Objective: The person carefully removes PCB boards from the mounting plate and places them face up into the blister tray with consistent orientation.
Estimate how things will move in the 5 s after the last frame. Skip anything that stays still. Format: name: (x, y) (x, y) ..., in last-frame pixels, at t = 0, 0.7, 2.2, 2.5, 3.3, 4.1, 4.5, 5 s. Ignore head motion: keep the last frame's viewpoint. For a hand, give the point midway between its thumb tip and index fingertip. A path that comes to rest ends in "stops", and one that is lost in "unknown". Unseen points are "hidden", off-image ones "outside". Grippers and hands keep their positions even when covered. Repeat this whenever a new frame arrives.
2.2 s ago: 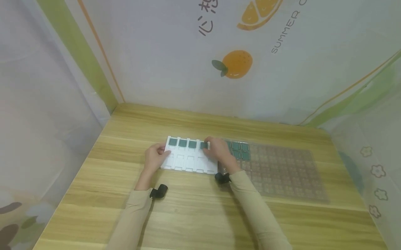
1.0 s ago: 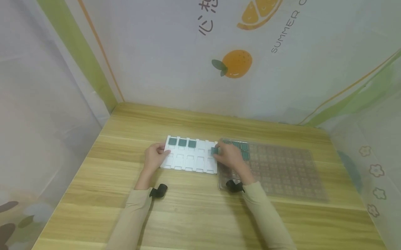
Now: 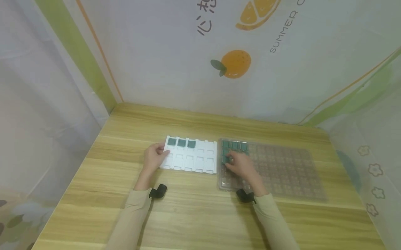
right hand: (223, 161) (224, 162) (210, 152) (207, 152) (196, 147) (190, 144) stops

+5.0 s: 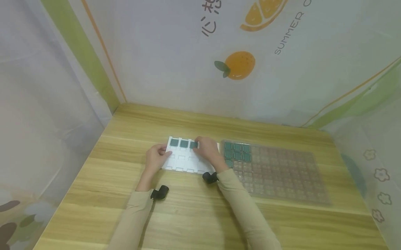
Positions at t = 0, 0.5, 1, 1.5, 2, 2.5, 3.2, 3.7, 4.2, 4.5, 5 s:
small green square PCB: (194, 145) (194, 145) (195, 145) (201, 145) (207, 147) (216, 151) (232, 157) (237, 162) stops
right hand: (192, 146) (192, 145) (194, 145) (198, 146) (205, 148) (215, 152) (228, 158) (235, 164) (237, 166) stops

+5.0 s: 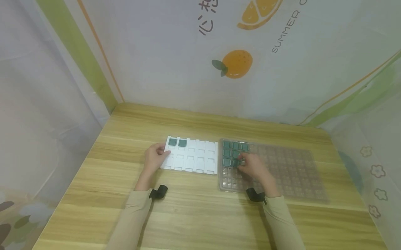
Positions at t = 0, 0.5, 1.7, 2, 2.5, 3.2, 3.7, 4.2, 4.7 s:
right hand: (236, 164) (234, 162) (216, 154) (210, 153) (197, 148) (183, 144) stops

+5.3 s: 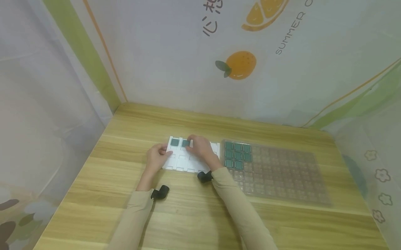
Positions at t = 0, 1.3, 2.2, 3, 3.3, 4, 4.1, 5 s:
small green square PCB: (186, 143) (201, 147) (225, 155) (242, 161) (247, 164) (248, 166) (248, 166) hidden
right hand: (184, 144) (199, 147) (222, 156) (241, 163) (246, 165) (247, 167) (247, 167) (241, 162)

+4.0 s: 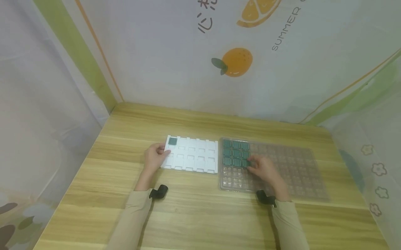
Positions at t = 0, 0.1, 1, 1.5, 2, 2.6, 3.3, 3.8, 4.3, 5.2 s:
right hand: (245, 165) (245, 165) (239, 160) (224, 155) (211, 150) (200, 146) (183, 141) (175, 140) (172, 141) (171, 142)

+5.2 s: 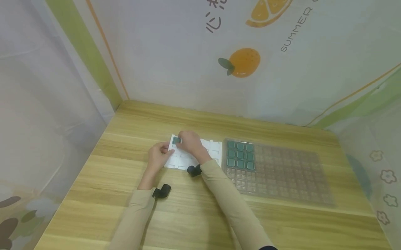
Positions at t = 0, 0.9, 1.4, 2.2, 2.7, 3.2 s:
small green square PCB: (177, 140) (182, 140) (192, 142) (209, 147) (224, 159) hidden
right hand: (175, 141) (181, 141) (190, 143) (207, 149) (222, 160) unknown

